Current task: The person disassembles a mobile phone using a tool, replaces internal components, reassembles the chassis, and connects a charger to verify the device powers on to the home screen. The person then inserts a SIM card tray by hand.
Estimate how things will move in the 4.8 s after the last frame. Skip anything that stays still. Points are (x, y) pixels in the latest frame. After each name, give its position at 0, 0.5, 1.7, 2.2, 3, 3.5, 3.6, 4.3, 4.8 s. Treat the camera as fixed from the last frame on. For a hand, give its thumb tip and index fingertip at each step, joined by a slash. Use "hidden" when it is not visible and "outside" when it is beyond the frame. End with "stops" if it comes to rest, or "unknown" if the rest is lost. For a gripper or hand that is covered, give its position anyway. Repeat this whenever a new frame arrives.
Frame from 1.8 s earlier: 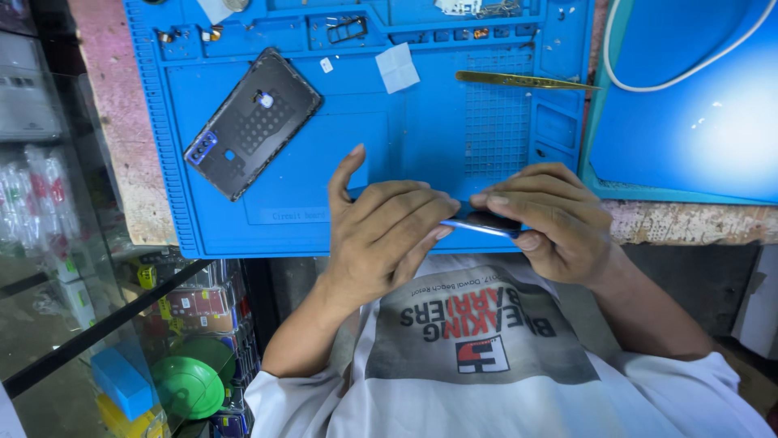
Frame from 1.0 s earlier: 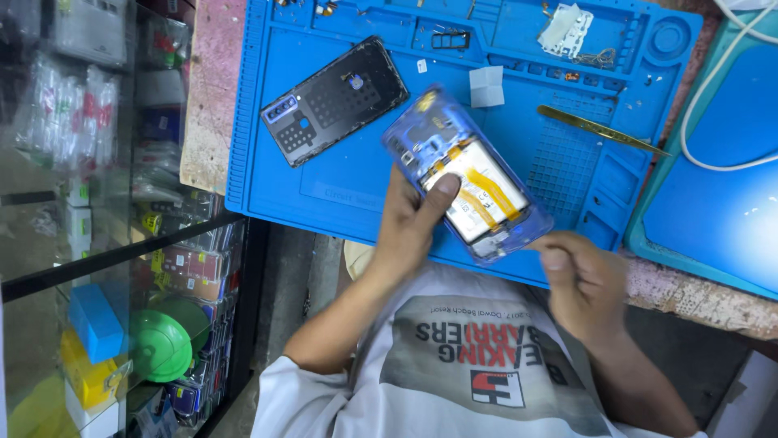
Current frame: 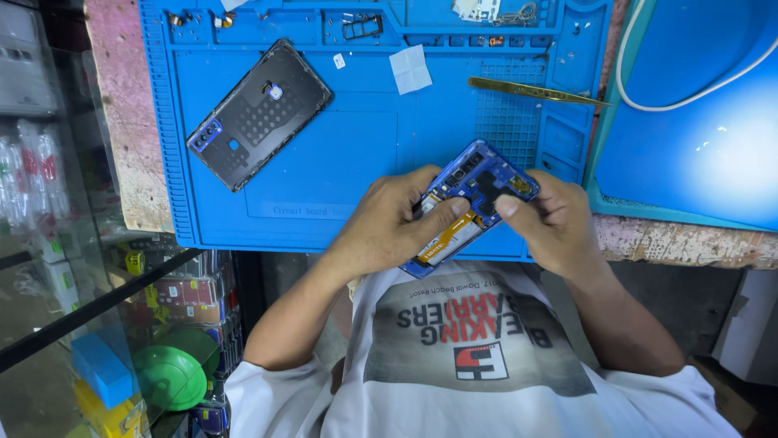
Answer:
blue smartphone with open back: (468, 208) (468, 204) (422, 193) stops
black SIM card tray: (361, 27) (361, 27) (366, 46) (386, 74) (413, 114) (417, 122) (418, 123) (414, 130) (412, 130)
small white SIM card: (339, 61) (339, 61) hidden hidden (395, 112) (403, 114) (403, 116) (400, 123) (398, 124)
left hand: (462, 207)/(459, 195) (465, 194)/(468, 183) (347, 86)/(331, 79) (357, 116)/(339, 107) (383, 123)/(382, 99) (387, 123)/(392, 109) (387, 125)/(393, 113) (390, 127)/(391, 128) (391, 132)/(391, 129)
right hand: (507, 202)/(497, 194) (501, 201)/(488, 181) (375, 60)/(380, 48) (377, 69)/(380, 57) (420, 119)/(408, 102) (418, 129)/(410, 112) stops

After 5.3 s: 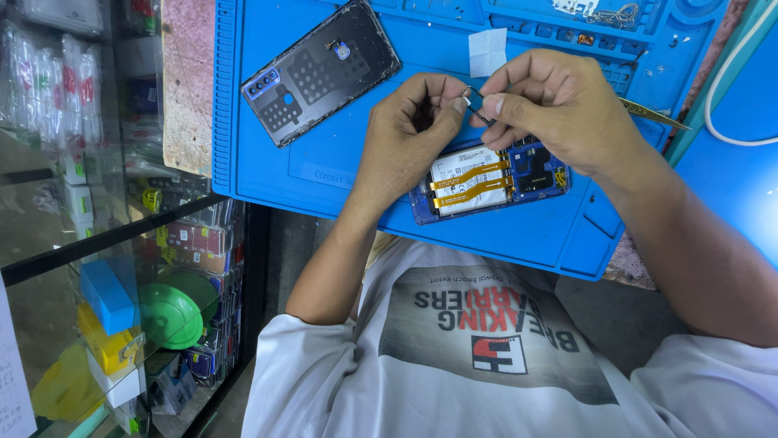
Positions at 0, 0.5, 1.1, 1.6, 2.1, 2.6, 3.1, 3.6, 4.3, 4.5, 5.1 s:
blue smartphone with open back: (489, 179) (489, 179) (489, 179) (486, 169) (493, 201) (531, 213) (678, 202) (712, 210) (682, 178) (685, 178) (719, 168)
black SIM card tray: (477, 108) (476, 111) (463, 109) (357, 134) (385, 157) (480, 181) (493, 172) (559, 201) (609, 216) (606, 216) (591, 214)
small white SIM card: (466, 96) (468, 97) (457, 97) (361, 129) (385, 152) (481, 174) (496, 168) (566, 197) (617, 213) (613, 214) (596, 211)
left hand: (460, 104)/(465, 94) (460, 103)/(465, 98) (450, 99)/(451, 94) (363, 135)/(368, 126) (393, 157)/(397, 148) (485, 180)/(488, 167) (492, 178)/(505, 163) (554, 198)/(552, 191) (605, 207)/(600, 207) (603, 208)/(598, 206) (583, 205)/(585, 205)
right hand: (493, 99)/(485, 93) (489, 105)/(479, 98) (473, 110)/(467, 96) (508, 211)/(508, 138) (473, 220)/(468, 180) (508, 219)/(521, 203) (702, 246)/(713, 203) (751, 195)/outside (722, 167)/(747, 175) (726, 165)/(750, 174) (769, 161)/(777, 163)

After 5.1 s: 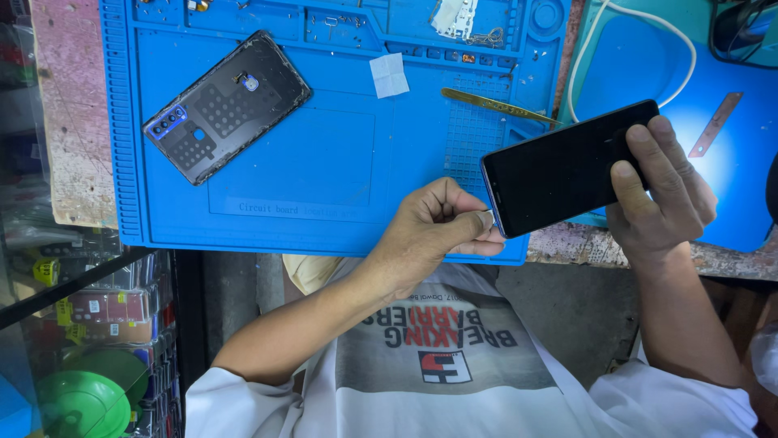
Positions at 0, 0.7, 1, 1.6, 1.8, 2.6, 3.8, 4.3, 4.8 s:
blue smartphone with open back: (576, 168) (567, 159) (566, 162) (503, 190) (505, 167) (470, 209) (439, 205) (460, 191) (463, 191)
black SIM card tray: (489, 220) (474, 210) (479, 212) hidden hidden hidden hidden hidden hidden
left hand: (481, 213)/(483, 213) (456, 213)/(476, 196) (456, 210)/(471, 202) (470, 228)/(470, 144) (447, 200)/(446, 131) (423, 251)/(415, 223) (409, 158)/(411, 139) (410, 165)/(430, 151) (414, 166)/(440, 157)
right hand: (613, 158)/(614, 159) (612, 148)/(603, 152) (608, 150)/(600, 154) (536, 170)/(546, 177) (544, 166)/(541, 166) (490, 191)/(492, 184) (487, 176)/(405, 193) (501, 178)/(421, 179) (510, 177)/(427, 174)

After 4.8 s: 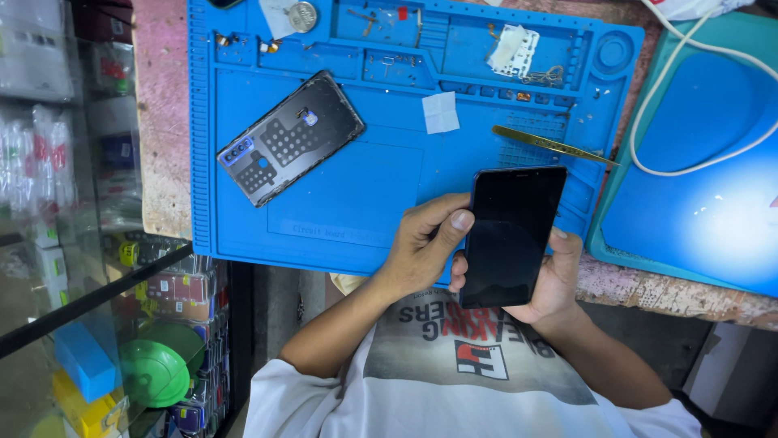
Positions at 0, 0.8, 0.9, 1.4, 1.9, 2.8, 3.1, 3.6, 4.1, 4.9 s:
blue smartphone with open back: (511, 237) (511, 237) (511, 238) (509, 238) (508, 235) (507, 234) (476, 230) (445, 207) (442, 147) (417, 154)
white charging cable: (708, 162) (708, 162) (708, 162) (708, 162) (708, 162) (708, 162) (708, 162) (752, 123) (623, 154) (597, 175)
left hand: (464, 216)/(489, 202) (464, 217)/(491, 206) (465, 217)/(491, 206) (464, 219)/(487, 205) (464, 215)/(486, 204) (458, 218)/(477, 208) (489, 237)/(506, 207) (416, 184)/(483, 167) (353, 121)/(456, 98) (328, 143)/(421, 99)
right hand: (562, 225)/(475, 214) (564, 227)/(476, 216) (564, 227)/(475, 215) (564, 229)/(475, 217) (563, 227)/(472, 216) (559, 229)/(474, 220) (526, 231)/(495, 229) (663, 19)/outside (530, 233)/(533, 213) (497, 247)/(507, 238)

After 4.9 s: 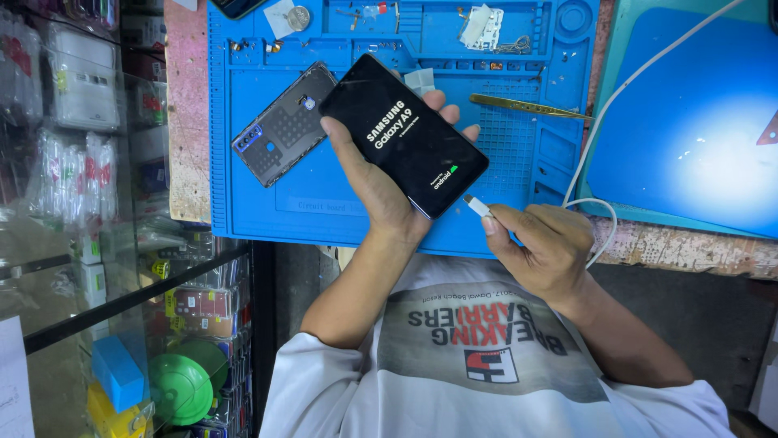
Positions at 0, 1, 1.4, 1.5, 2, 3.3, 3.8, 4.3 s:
blue smartphone with open back: (405, 136) (408, 140) (397, 143) (401, 142) (436, 172) (451, 151) stops
white charging cable: (586, 152) (589, 158) (583, 160) (585, 159) (603, 133) (699, 193) stops
blue electric glue remover tool: hidden hidden hidden hidden hidden hidden (503, 85) (510, 165)
left hand: (321, 126)/(401, 83) (332, 124)/(401, 84) (336, 135)/(409, 100) (341, 134)/(412, 101) (361, 182)/(409, 108) (418, 202)/(356, 119) (415, 198)/(387, 134) (390, 132)/(381, 127)
right hand: (485, 217)/(493, 208) (483, 217)/(489, 211) (476, 222)/(485, 216) (475, 220)/(481, 213) (498, 212)/(497, 187) unknown

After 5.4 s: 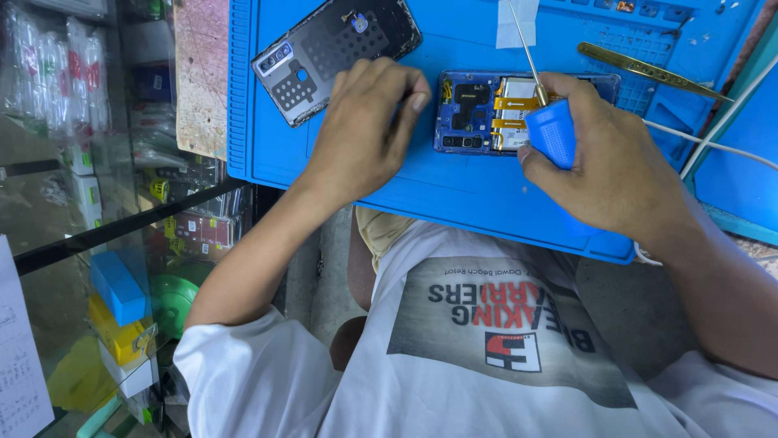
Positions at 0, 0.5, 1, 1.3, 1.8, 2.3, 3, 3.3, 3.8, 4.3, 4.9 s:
blue electric glue remover tool: (556, 140) (656, 161) (667, 150) (658, 150) (599, 137) (578, 146) (568, 151) (570, 150) (570, 152) (564, 163) (672, 223)
black phone back cover: (334, 55) (341, 30) (330, 52) stops
left hand: (420, 99)/(420, 96) (351, 105)/(374, 41) (430, 145)/(427, 86) (442, 164)/(429, 90) (442, 160)/(411, 74) (457, 165)/(424, 99) (459, 167)/(433, 105) (458, 166)/(432, 106) (459, 163)/(433, 104) (458, 164)/(432, 104) (466, 165)/(460, 76)
right hand: (526, 158)/(548, 78) (727, 134)/(640, 94) (689, 134)/(643, 88) (728, 138)/(637, 84) (584, 172)/(596, 98) (572, 177)/(574, 98) (563, 179)/(565, 105) (565, 176)/(569, 102) (562, 182)/(569, 116) (558, 188)/(561, 119) (638, 235)/(692, 181)

